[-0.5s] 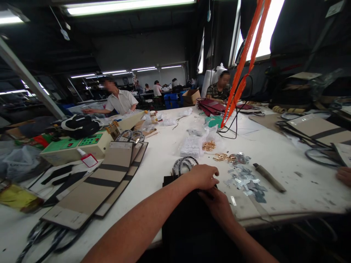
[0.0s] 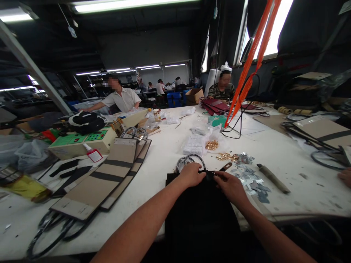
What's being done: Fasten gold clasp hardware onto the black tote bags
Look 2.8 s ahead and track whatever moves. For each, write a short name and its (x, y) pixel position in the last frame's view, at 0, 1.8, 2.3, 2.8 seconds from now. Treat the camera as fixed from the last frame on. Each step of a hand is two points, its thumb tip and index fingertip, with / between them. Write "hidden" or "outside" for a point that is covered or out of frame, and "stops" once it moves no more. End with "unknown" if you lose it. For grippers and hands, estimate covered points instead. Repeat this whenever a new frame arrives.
black tote bag panel with tan lining: (201, 216) (186, 209) (111, 199) (42, 189)
small gold clasp: (214, 174) (215, 183) (157, 152) (107, 126)
left hand: (205, 174)/(202, 170) (172, 225)/(154, 200) unknown

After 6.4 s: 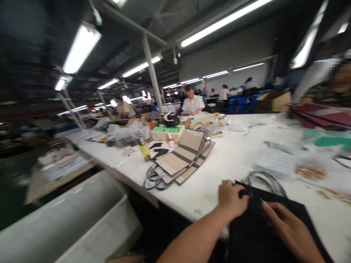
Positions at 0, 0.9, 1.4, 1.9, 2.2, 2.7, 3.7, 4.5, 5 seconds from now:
black tote bag panel with tan lining: (269, 232) (274, 235) (273, 236) (270, 239) (269, 238) (267, 234) (274, 222) (281, 217) (265, 212)
small gold clasp: (263, 202) (263, 196) (264, 200) (251, 191) (247, 189) (244, 183) (244, 185) hidden hidden
left hand: (251, 200)/(248, 192) (244, 180)/(241, 177) (242, 182)/(242, 189) (236, 183)/(239, 191) (235, 183)/(239, 191) (235, 181)/(239, 189) (235, 179)/(240, 189) (285, 209)/(283, 194) (285, 209)/(288, 208)
right hand: (264, 208)/(266, 212) (264, 199)/(266, 203) (262, 200)/(265, 205) (250, 190)/(251, 190) (246, 188)/(246, 187) (243, 185)/(243, 183) (327, 192)/(323, 189) unknown

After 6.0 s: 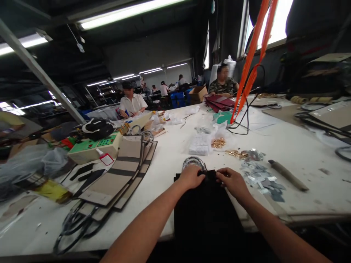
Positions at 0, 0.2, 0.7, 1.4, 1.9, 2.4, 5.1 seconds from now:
right hand: (217, 173)/(217, 173) (217, 174)/(218, 174) (216, 177)/(216, 175) (216, 179)/(216, 175) (217, 182)/(218, 179) (216, 183)/(218, 180) unknown

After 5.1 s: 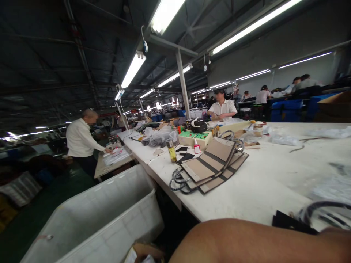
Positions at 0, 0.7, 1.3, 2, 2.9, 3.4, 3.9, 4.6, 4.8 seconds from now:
small gold clasp: hidden hidden (308, 215) (299, 208) (296, 210) (295, 213) (295, 215) stops
small gold clasp: hidden outside outside outside outside (349, 246) outside (339, 232) (345, 235)

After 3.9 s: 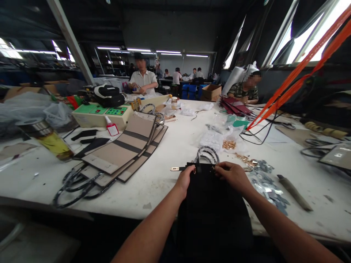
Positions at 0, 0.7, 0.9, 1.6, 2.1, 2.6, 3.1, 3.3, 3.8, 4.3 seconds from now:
black tote bag panel with tan lining: (214, 205) (215, 204) (215, 204) (215, 203) (214, 197) (215, 190) (214, 192) (214, 193) (217, 196) (217, 197)
small gold clasp: (214, 169) (210, 170) (212, 170) (210, 172) (215, 168) (212, 169) (210, 171) (210, 171) (209, 172) (207, 172)
right hand: (214, 167)/(215, 168) (212, 169)/(212, 170) (214, 170)/(212, 169) (214, 173)/(211, 173) (217, 171)/(216, 172) (215, 171)/(214, 171) (214, 173)/(213, 173) (213, 173)/(213, 174) (212, 173)/(213, 176) (210, 173)/(210, 177)

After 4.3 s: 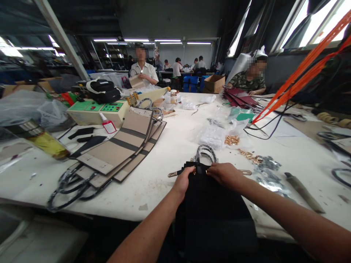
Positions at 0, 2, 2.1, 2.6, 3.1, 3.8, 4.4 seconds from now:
black tote bag panel with tan lining: (216, 203) (112, 144) stops
black tote bag panel with tan lining: hidden (206, 193) (206, 193) (207, 202) stops
small gold clasp: hidden hidden hidden hidden hidden (245, 155) (237, 165)
left hand: (193, 167)/(197, 171) (169, 162)/(166, 152) (175, 169)/(170, 158) (187, 180)/(182, 169) stops

